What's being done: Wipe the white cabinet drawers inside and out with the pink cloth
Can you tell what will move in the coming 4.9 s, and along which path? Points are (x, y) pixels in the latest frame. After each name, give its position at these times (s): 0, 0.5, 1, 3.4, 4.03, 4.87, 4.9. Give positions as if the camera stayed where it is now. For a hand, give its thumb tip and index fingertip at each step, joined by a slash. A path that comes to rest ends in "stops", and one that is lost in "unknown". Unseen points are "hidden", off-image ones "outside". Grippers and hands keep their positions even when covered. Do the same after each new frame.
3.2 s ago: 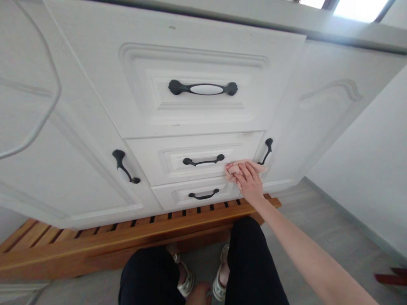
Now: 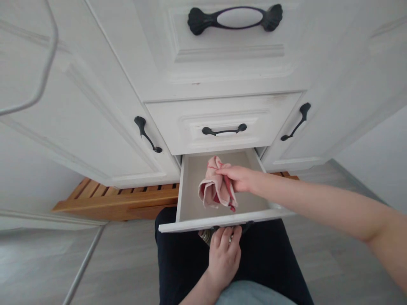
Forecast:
pink cloth: (216, 186) (192, 166) hidden (212, 158) (196, 188) (208, 158) (207, 159)
right hand: (214, 172)/(215, 170) (183, 156)/(183, 159) unknown

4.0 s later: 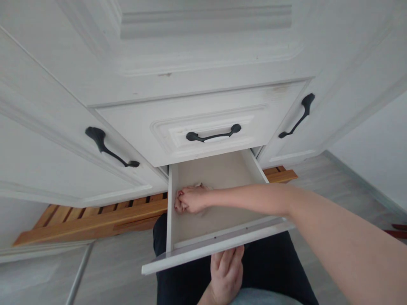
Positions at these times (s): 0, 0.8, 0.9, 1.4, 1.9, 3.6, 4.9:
pink cloth: (188, 199) (199, 164) (198, 165) (221, 222) (219, 160) (257, 211) (223, 224)
white drawer with black handle: (220, 229) (221, 228) (221, 229) (225, 229) (222, 229) (224, 225) (228, 229)
right hand: (186, 210)/(185, 212) (188, 166)/(187, 169) (189, 170)/(188, 172) (226, 223)/(219, 227) (207, 160)/(206, 165) (257, 215)/(258, 219) (240, 232)/(228, 229)

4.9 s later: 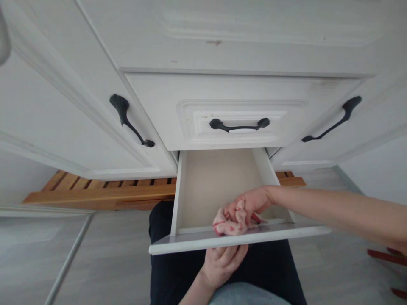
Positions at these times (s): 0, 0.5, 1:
pink cloth: (231, 219) (188, 219) (272, 204)
right hand: (249, 230)/(235, 225) (195, 221)/(195, 227) (266, 217)/(264, 217)

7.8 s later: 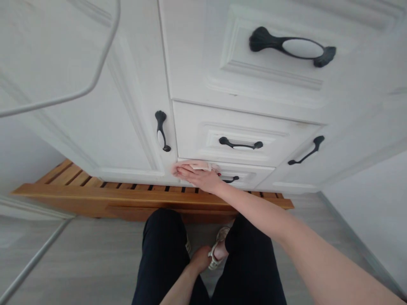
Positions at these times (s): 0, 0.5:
pink cloth: (195, 169) (246, 170)
right hand: (193, 176)/(177, 174) (243, 179)/(234, 175)

